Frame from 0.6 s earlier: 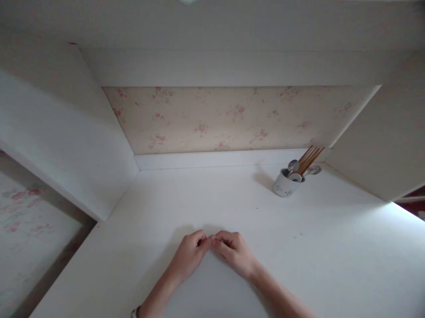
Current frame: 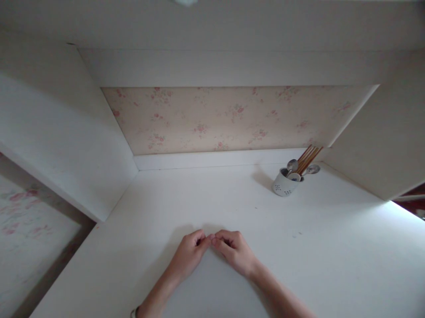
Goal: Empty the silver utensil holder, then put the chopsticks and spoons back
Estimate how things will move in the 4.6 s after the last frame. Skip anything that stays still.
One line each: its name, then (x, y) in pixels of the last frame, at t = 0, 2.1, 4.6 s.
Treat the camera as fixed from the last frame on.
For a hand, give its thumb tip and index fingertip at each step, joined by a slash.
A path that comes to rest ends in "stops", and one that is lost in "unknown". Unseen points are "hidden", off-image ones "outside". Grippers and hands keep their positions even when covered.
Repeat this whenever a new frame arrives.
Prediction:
silver utensil holder: (284, 184) (173, 312) (229, 222)
bunch of chopsticks and spoons: (303, 164) (145, 253) (162, 193)
left hand: (212, 236)/(202, 248) (155, 209)/(167, 200) (154, 176)/(148, 176)
right hand: (214, 237)/(214, 247) (196, 292)/(188, 271) (233, 215)/(218, 223)

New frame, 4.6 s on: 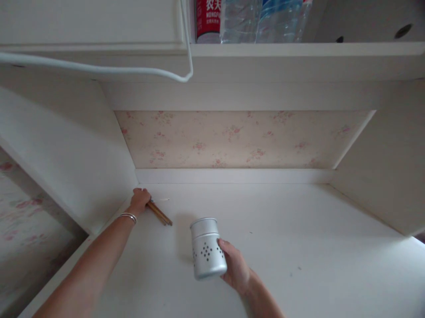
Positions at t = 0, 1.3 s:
bunch of chopsticks and spoons: (155, 209) (170, 202)
left hand: (151, 190)/(146, 190) (164, 189)/(160, 190)

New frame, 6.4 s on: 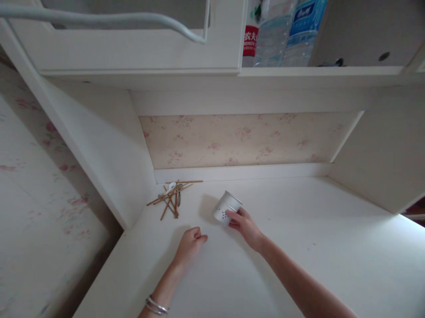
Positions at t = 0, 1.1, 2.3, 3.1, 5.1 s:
silver utensil holder: (226, 208) (200, 186) stops
left hand: (205, 237)/(196, 240) (206, 236)/(198, 240) (215, 239)/(208, 250) (214, 240)/(208, 250) (191, 188)/(184, 182)
right hand: (229, 211)/(226, 207) (220, 212)/(221, 206) (218, 249)/(212, 248) (218, 251)/(213, 251) (221, 236)/(217, 241)

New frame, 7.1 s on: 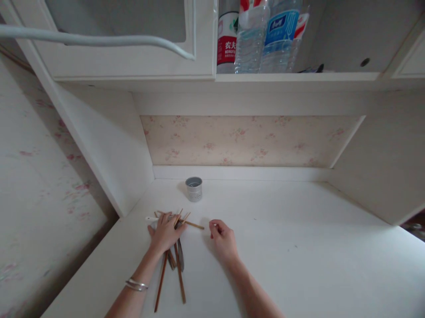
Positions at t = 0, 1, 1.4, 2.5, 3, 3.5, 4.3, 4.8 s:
silver utensil holder: (194, 189) (200, 189) (207, 190) hidden (215, 233) (214, 231) (217, 234) (218, 234)
wooden chopstick: (161, 279) (165, 266) (163, 262) (165, 262) (166, 246) (172, 220) (221, 205) (222, 209)
left hand: (183, 224)/(179, 218) (179, 228)/(176, 216) (173, 218)/(171, 213) (173, 222)/(173, 226) (176, 231)/(172, 239) (178, 210)/(176, 215) (223, 203)/(223, 201) (224, 209)/(225, 212)
right hand: (210, 224)/(207, 227) (185, 192)/(197, 181) (189, 192)/(202, 180) unknown

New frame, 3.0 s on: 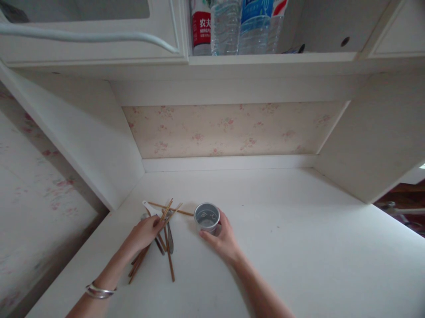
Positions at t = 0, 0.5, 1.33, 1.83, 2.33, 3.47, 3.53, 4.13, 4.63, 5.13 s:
wooden chopstick: (155, 234) (160, 210) (206, 194) (207, 197) stops
wooden chopstick: hidden (172, 217) (172, 217) (172, 217) (172, 217) (157, 232) (160, 231) (164, 224) (185, 176) (218, 197)
left hand: (165, 220)/(162, 228) (166, 200)/(165, 205) (208, 191)/(209, 190) (209, 197)/(211, 199) (214, 224)/(201, 199) unknown

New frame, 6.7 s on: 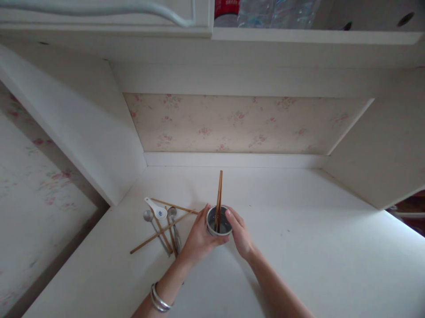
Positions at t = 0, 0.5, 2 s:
wooden chopstick: (160, 232) (160, 232) (214, 199)
left hand: (227, 239)/(214, 206) (180, 223)/(181, 222) (221, 199)/(220, 198)

